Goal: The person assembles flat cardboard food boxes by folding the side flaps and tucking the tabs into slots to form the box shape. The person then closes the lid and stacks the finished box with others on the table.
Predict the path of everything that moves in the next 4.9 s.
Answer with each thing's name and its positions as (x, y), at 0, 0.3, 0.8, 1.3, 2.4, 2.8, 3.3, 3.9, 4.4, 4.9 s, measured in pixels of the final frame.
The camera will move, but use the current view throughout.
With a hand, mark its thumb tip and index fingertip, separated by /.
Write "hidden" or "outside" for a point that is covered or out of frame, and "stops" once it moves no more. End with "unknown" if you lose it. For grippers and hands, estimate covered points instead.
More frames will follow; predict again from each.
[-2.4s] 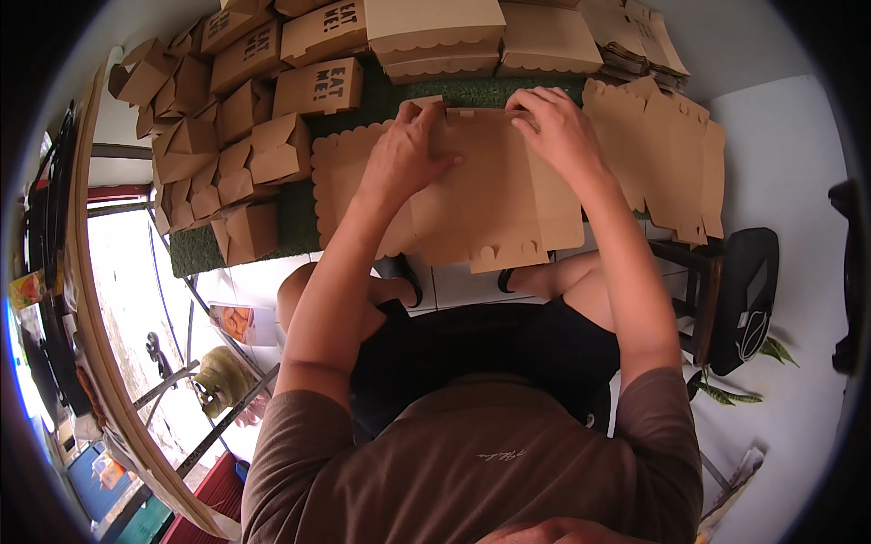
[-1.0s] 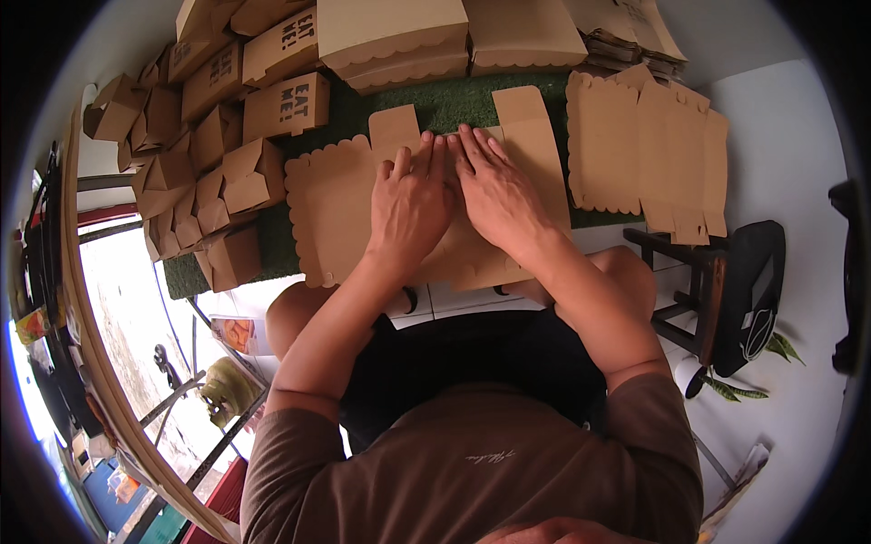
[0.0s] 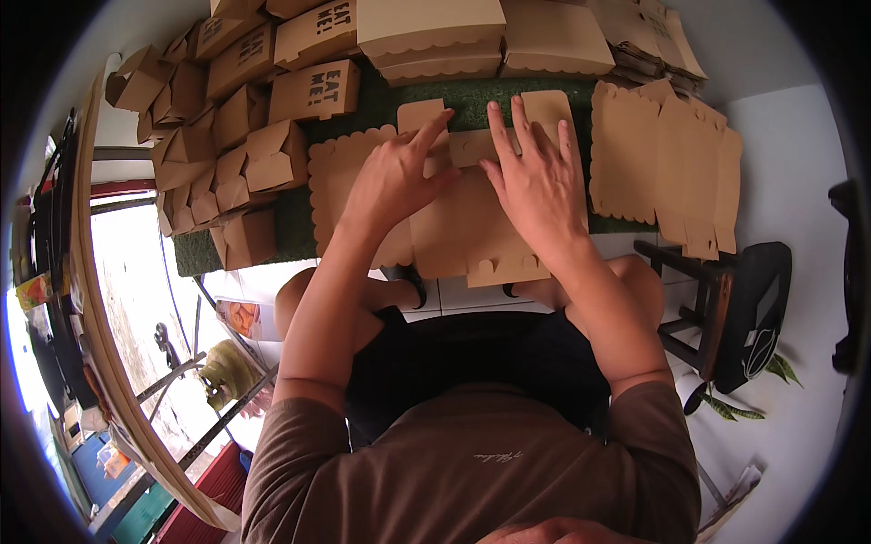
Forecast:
left hand: (453, 173)/(448, 119) (455, 139)/(442, 119) (431, 136)/(425, 86) (419, 148)/(433, 86) (419, 185)/(423, 154) (427, 182)/(417, 147) (423, 184)/(413, 143) (414, 169)/(425, 128) (423, 132)/(417, 97) (413, 149)/(418, 118)
right hand: (490, 162)/(494, 107) (498, 141)/(499, 111) (483, 151)/(473, 119) (485, 156)/(470, 118) (469, 167)/(445, 139) (461, 178)/(434, 142) (467, 178)/(448, 142) (480, 165)/(465, 126) (455, 255)/(453, 206) (457, 241)/(462, 214)

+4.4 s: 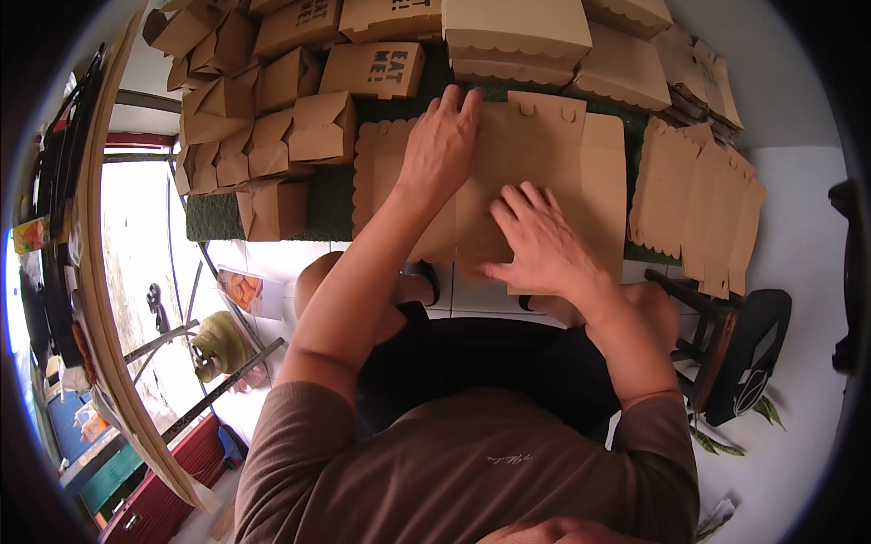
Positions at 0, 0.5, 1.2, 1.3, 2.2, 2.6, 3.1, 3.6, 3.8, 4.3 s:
left hand: (477, 131)/(478, 96) (466, 147)/(476, 117) (468, 235)/(468, 187) (464, 236)/(469, 186) (454, 238)/(471, 186) (454, 239)/(470, 186) (469, 191)/(471, 140) (460, 243)/(468, 131) (465, 249)/(479, 141) (530, 250)/(549, 145)
right hand: (491, 260)/(496, 210) (496, 246)/(505, 221) (480, 238)/(494, 183) (487, 241)/(499, 184) (504, 241)/(495, 175) (499, 239)/(489, 176) (482, 193)/(489, 135) (476, 249)/(481, 137) (481, 250)/(489, 132) (604, 176)/(626, 151)

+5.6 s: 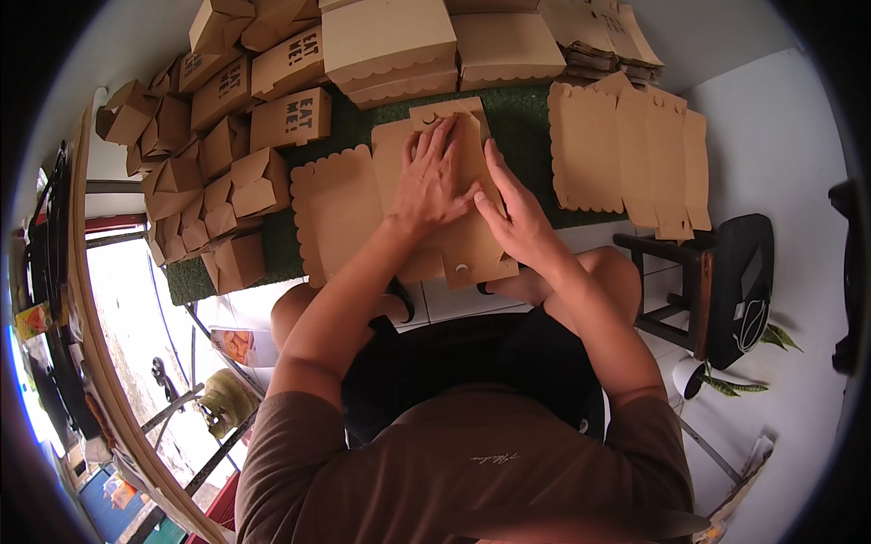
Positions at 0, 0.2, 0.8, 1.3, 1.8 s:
left hand: (483, 182)/(462, 120) (464, 156)/(448, 111) (466, 158)/(468, 128) (475, 172)/(466, 129) (469, 169)/(470, 126)
right hand: (481, 196)/(490, 141) (465, 213)/(477, 150) (466, 211)/(471, 166) (483, 226)/(489, 196) (458, 162)/(481, 118)

